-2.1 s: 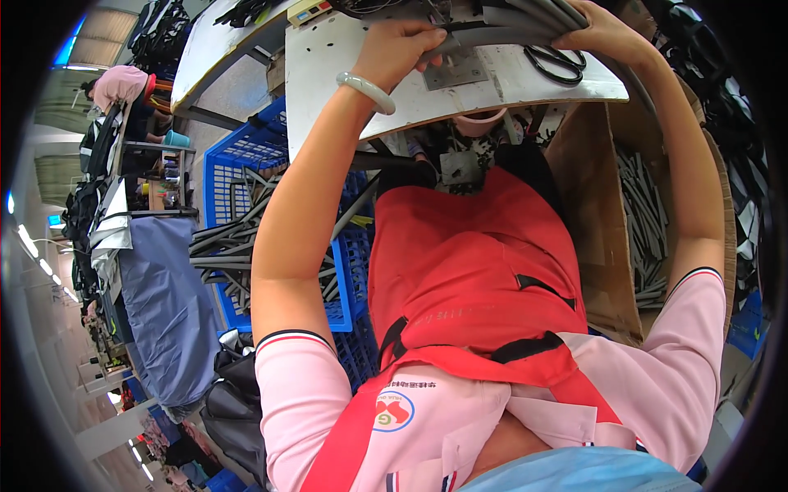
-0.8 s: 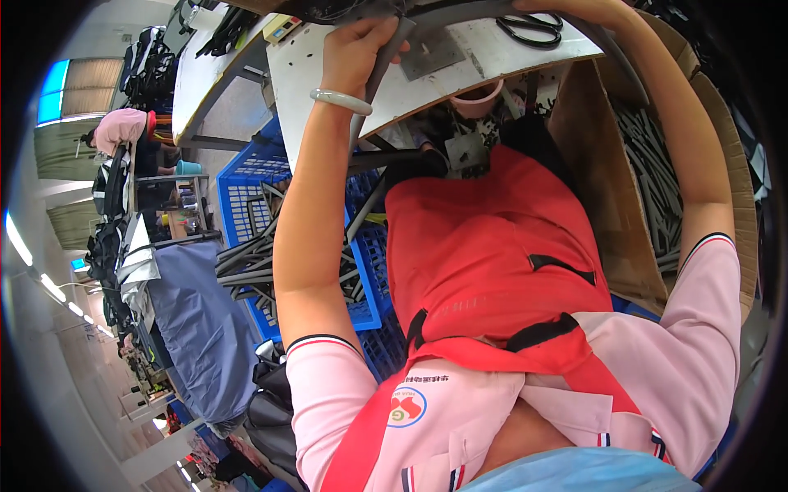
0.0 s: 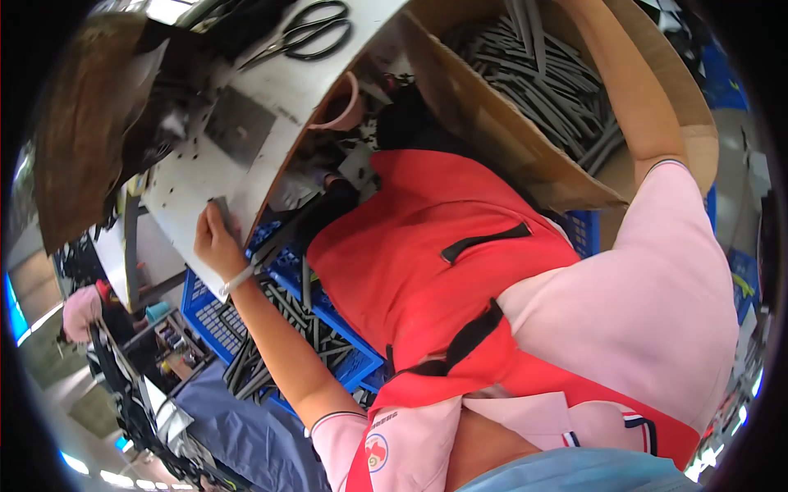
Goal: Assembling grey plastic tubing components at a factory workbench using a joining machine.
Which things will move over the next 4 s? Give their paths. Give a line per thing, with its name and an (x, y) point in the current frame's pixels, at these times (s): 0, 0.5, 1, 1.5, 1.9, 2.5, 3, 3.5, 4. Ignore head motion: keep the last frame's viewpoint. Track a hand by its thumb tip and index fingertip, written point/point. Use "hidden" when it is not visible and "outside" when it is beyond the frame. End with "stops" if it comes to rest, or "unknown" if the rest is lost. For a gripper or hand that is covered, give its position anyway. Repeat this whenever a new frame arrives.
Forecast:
bundle of grey tubing pieces: (527, 22) (554, 75) hidden hidden hidden hidden hidden hidden hidden
long linked grey tubing strip: (225, 219) (222, 212) (228, 203) (384, 269) (424, 246) (402, 245) (240, 129) (234, 106) (196, 104)
left hand: (211, 200)/(219, 198) (209, 202)/(217, 200) (218, 197)/(228, 195) (459, 221)/(459, 204) (412, 272)/(414, 264) (380, 272)/(386, 263) (223, 156)/(226, 147) (217, 126)/(220, 122) (193, 135)/(200, 129)
right hand: outside (529, 130)/(528, 107) (508, 66)/(500, 55) (428, 239)/(406, 229) (443, 208)/(423, 199) (423, 224)/(395, 216) (275, 87)/(240, 73) (265, 72)/(234, 55) (240, 61)/(232, 36)

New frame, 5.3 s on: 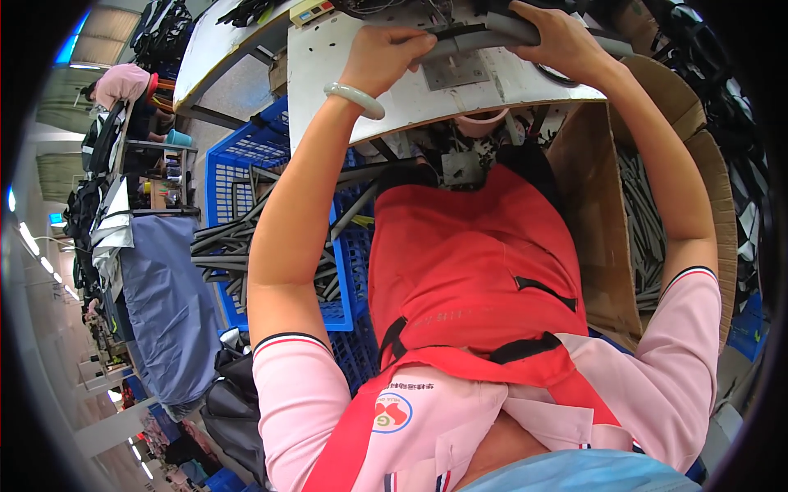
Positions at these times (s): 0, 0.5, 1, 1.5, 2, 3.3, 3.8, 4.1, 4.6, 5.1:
long linked grey tubing strip: (453, 42) (441, 28) (486, 103) (456, 70) (447, 41) (449, 81) (451, 41) (450, 36) (410, 135) (456, 142)
bundle of grey tubing pieces: (542, 30) (515, 15) (498, 154) (565, 73) (566, 59) (561, 77) (569, 57) (570, 56) (519, 114) (544, 107)
left hand: (435, 40)/(429, 38) (419, 28)/(422, 32) (485, 82)/(479, 81) (437, 74)/(431, 73) (424, 42)/(422, 42) (435, 83)/(436, 90) (435, 41)/(432, 40) (429, 33)/(430, 39) (446, 72)/(440, 69) (446, 133)/(446, 124)
right hand: (518, 51)/(525, 22) (504, 31)/(519, 10) (430, 159)/(425, 149) (528, 73)/(535, 26) (518, 53)/(526, 4) (540, 85)/(536, 32) (540, 58)/(542, 10) (537, 50)/(542, 4) (508, 117)/(495, 88) (539, 119)/(529, 75)

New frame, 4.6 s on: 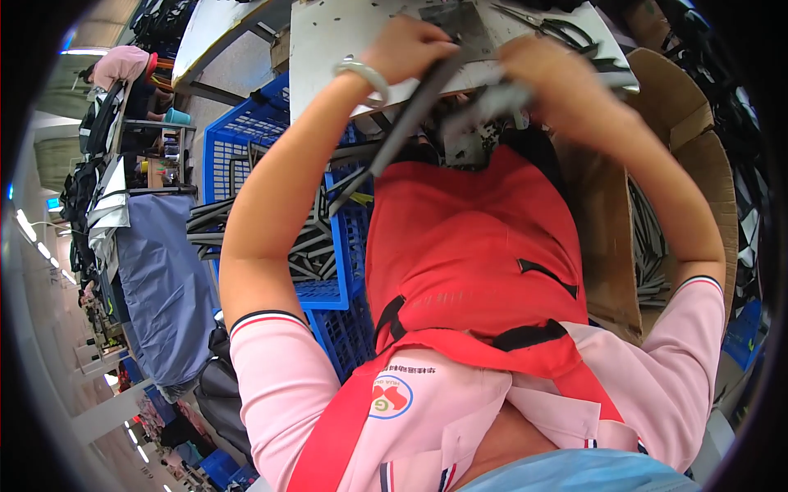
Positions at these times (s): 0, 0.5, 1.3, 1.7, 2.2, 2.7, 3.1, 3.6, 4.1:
long linked grey tubing strip: (416, 108) (464, 118) (476, 29) (469, 18) (472, 9) (463, 10) (423, 133) (463, 125) (471, 29)
bundle of grey tubing pieces: (529, 93) (556, 89) (607, 50) (605, 51) (610, 50) (603, 50) (509, 138) (590, 100) (615, 55)
left hand: (457, 47)/(450, 45) (454, 108)/(454, 100) (461, 23)/(454, 23) (449, 13)/(446, 16) (436, 3)/(438, 13) (442, 2)/(438, 12) (485, 54)/(477, 54) (437, 119)/(439, 129) (455, 24)/(446, 26)
right hand: (518, 96)/(506, 66) (550, 100)/(542, 55) (575, 39)/(577, 26) (572, 31)/(576, 22) (567, 31)/(569, 17) (570, 39)/(571, 26) (497, 131)/(482, 111) (576, 106)/(562, 65) (593, 50)/(584, 32)

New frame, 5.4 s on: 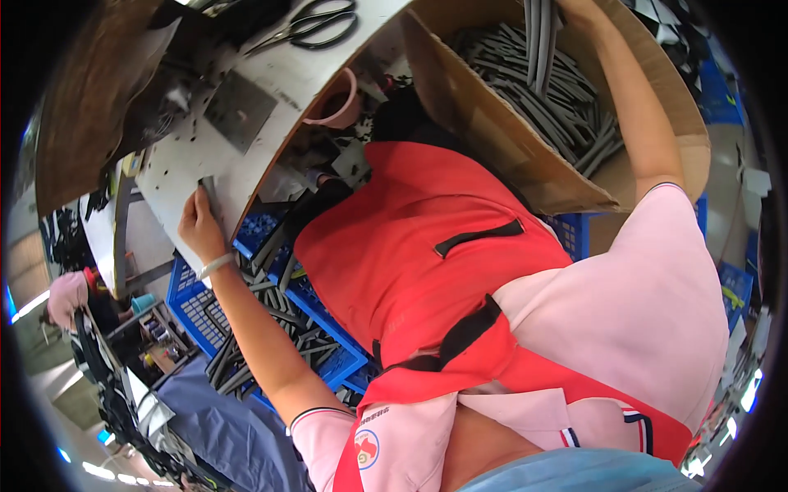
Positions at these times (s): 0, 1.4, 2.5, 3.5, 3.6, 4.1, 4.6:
long linked grey tubing strip: (213, 203) (389, 203) (271, 153) (220, 100) (212, 102) (226, 215) (310, 280)
short grey tubing piece: hidden hidden hidden hidden hidden (297, 5) (306, 48)
left hand: (196, 192)/(202, 192) (389, 203)/(385, 186) (250, 187)/(258, 183) (203, 118)/(210, 115) (199, 116)/(206, 112) (196, 140)/(204, 134) (311, 248)/(315, 238)
right hand: outside (405, 181)/(387, 170) (303, 130)/(279, 112) (243, 74)/(224, 56) (234, 74)/(224, 59) (273, 46)/(251, 27) (330, 208)/(309, 192)

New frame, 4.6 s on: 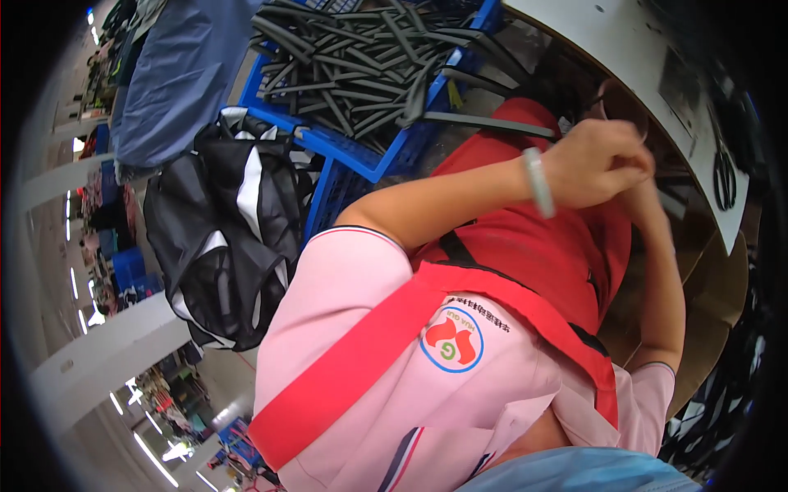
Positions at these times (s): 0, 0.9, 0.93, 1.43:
long linked grey tubing strip: (536, 130) (563, 146) (572, 151) (578, 212)
short grey tubing piece: (735, 199) (695, 216) (699, 220) (718, 366)
left hand: (640, 181)/(641, 182) (380, 133)/(388, 127) (392, 135)/(398, 131) (484, 110)/(488, 95)
right hand: (606, 159)/(612, 134) (665, 214)/(678, 203) (669, 219)/(682, 211) (684, 383)/(707, 341)

